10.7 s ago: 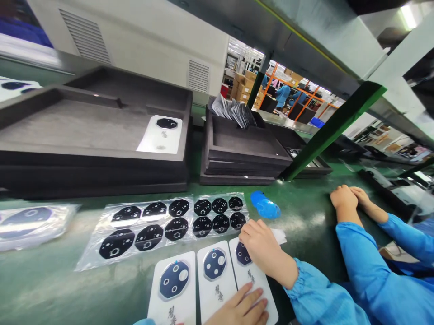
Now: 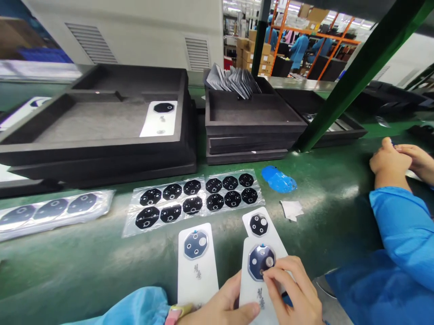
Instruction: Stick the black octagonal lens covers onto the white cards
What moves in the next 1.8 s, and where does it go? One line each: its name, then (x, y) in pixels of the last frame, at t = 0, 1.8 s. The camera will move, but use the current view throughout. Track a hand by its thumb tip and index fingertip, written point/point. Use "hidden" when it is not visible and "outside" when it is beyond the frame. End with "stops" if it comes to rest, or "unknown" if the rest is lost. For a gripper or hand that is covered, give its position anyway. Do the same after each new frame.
white card with octagonal camera module: (261, 291) (263, 300)
left hand: (265, 305)/(276, 270) (263, 321)/(277, 285)
right hand: (273, 271)/(267, 278) (276, 282)/(267, 282)

